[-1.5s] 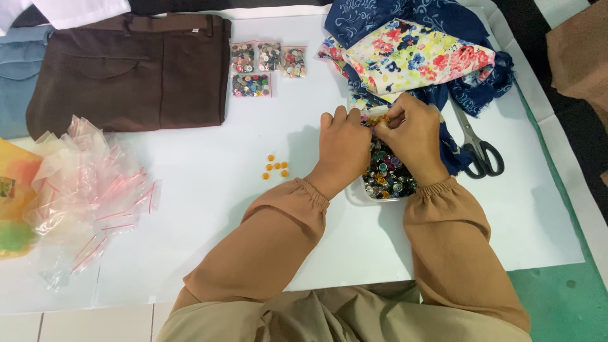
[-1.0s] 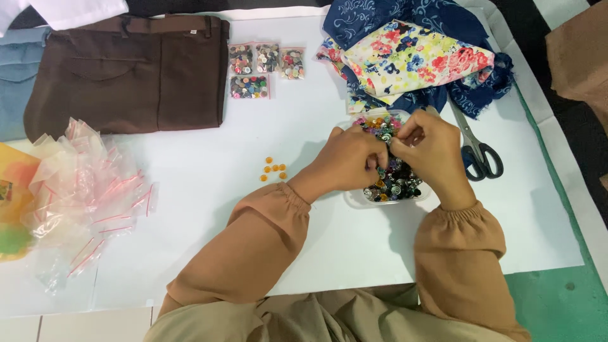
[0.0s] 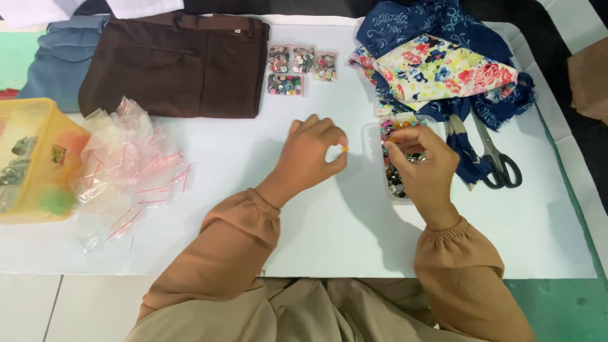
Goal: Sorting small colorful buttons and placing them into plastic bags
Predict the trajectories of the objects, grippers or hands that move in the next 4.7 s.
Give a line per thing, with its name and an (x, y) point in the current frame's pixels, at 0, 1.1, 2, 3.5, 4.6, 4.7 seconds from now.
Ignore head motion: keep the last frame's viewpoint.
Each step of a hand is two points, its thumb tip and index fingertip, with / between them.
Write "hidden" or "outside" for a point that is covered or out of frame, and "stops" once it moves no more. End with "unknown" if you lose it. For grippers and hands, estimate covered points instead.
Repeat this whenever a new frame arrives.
small clear zip bag: hidden hidden (94, 233) (270, 126) (262, 134) (263, 135)
orange button: (345, 149) (294, 172) stops
orange button: (388, 142) hidden (306, 172) stops
left hand: (343, 154)/(342, 146) (252, 183)/(244, 165) (102, 235)/(73, 230) (262, 124)/(260, 134) (277, 136)/(264, 112) (278, 137)/(266, 112)
right hand: (387, 141)/(394, 137) (292, 176)/(290, 165) (133, 232)/(105, 217) (274, 127)/(272, 124) (311, 148)/(301, 139) (310, 155)/(299, 145)

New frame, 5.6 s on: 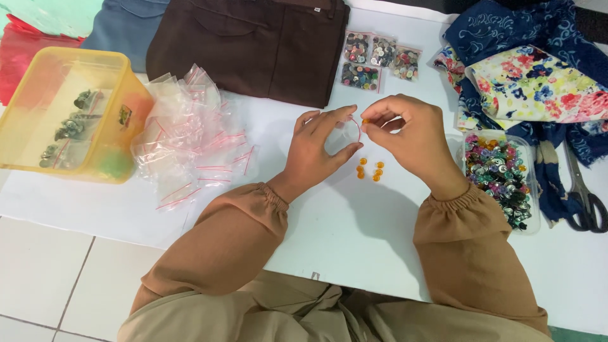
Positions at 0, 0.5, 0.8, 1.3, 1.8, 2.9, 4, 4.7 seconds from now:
small clear zip bag: (343, 136) (340, 133) (338, 134) (339, 135) (343, 139) (336, 131) (346, 137) (352, 147)
orange button: (363, 161) (363, 161) (363, 161) (363, 161) (361, 129) hidden hidden hidden
orange button: (376, 178) (376, 178) (376, 178) (376, 178) (376, 178) (376, 178) hidden (372, 132)
left hand: (357, 143)/(354, 108) (355, 141)/(351, 104) (352, 141)/(349, 106) (354, 143)/(352, 108) (357, 149)/(357, 111) (352, 139)/(348, 101) (359, 146)/(356, 108) (369, 155)/(364, 119)
right hand: (365, 127)/(364, 118) (377, 129)/(373, 126) (379, 164)/(373, 161) (367, 165)/(360, 162) (361, 130)/(359, 121) (366, 155)/(364, 155) (375, 182)/(370, 172) (368, 136)/(361, 126)

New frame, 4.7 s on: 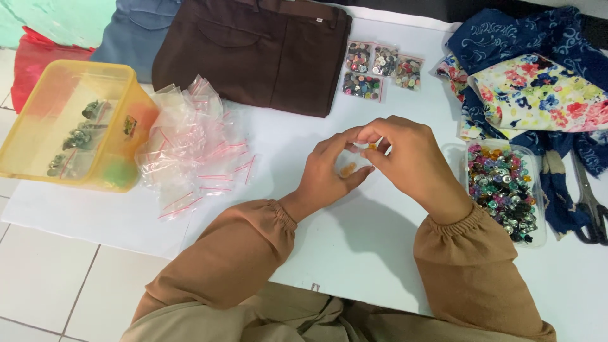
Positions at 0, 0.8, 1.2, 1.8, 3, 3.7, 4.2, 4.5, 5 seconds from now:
small clear zip bag: (352, 160) (318, 125) (184, 155) (108, 133) hidden hidden hidden hidden hidden
left hand: (370, 167)/(364, 132) (327, 140)/(322, 132) (190, 154)/(185, 151) (45, 124)/outside (330, 161)/(331, 148) (475, 219)/(484, 209) (479, 206)/(484, 200) (475, 194)/(486, 187) (473, 175)/(482, 174)
right hand: (368, 149)/(361, 139) (330, 113)/(333, 93) (179, 124)/(172, 97) (106, 127)/(90, 112) (328, 191)/(328, 185) (516, 224)/(517, 207) (515, 217)/(510, 206) (521, 204)/(517, 193) (497, 190)/(492, 180)

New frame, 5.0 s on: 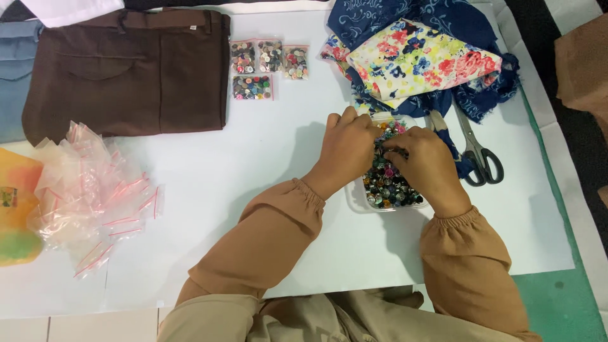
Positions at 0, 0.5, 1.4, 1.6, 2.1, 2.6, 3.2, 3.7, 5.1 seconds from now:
lavender button: hidden hidden hidden hidden hidden hidden hidden (357, 172) (266, 187)
left hand: (367, 143)/(375, 140) (369, 143)/(371, 139) (267, 187)/(267, 179) (267, 191)/(270, 174) (359, 177)/(361, 172) (366, 166)/(364, 169) (363, 167)/(364, 168) (355, 179)/(350, 170) (344, 197)/(351, 192)
right hand: (391, 151)/(385, 143) (391, 155)/(389, 147) (283, 187)/(283, 177) (285, 189)/(286, 177) (404, 171)/(398, 162) (396, 175)/(394, 164) (396, 175)/(394, 167) (393, 170)/(393, 162) (409, 193)/(404, 189)

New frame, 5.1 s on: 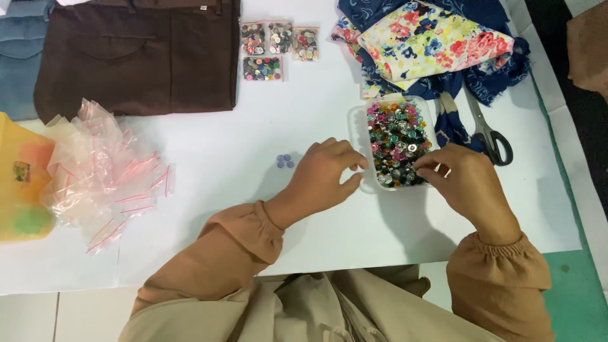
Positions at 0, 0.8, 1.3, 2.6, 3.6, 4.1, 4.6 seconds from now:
left hand: (357, 174)/(364, 169) (370, 145)/(372, 143) (372, 140)/(372, 139) (274, 170)/(272, 171) (344, 167)/(347, 162) (385, 143)/(392, 137) (408, 122)/(414, 116)
right hand: (421, 171)/(416, 167) (406, 183)/(406, 175) (421, 169)/(413, 156) (296, 174)/(291, 168) (406, 159)/(403, 153) (401, 171)/(401, 161) (417, 153)/(416, 145)

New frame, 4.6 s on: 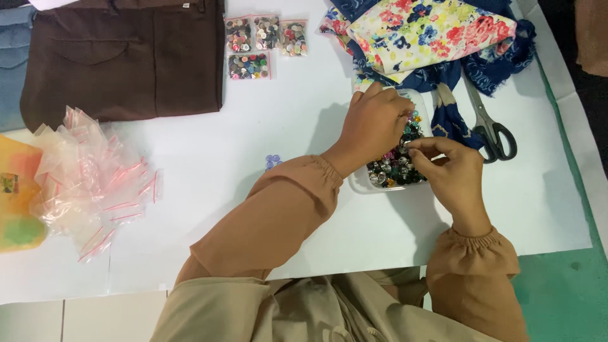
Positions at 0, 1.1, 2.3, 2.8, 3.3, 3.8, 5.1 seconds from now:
small clear zip bag: hidden hidden hidden hidden (93, 257) (70, 254) (226, 186)
lavender button: hidden hidden (277, 182) (270, 186) (261, 190) (261, 190) hidden
left hand: (403, 119)/(409, 112) (405, 115)/(403, 113) (266, 187)/(264, 180) (144, 202)/(133, 193) (90, 261)/(80, 248) (70, 249)/(65, 246) (237, 178)/(234, 178)
right hand: (413, 152)/(412, 144) (415, 150)/(415, 142) (284, 182)/(283, 178) (191, 190)/(186, 187) (120, 241)/(107, 238) (86, 232)/(75, 235) (276, 185)/(269, 182)

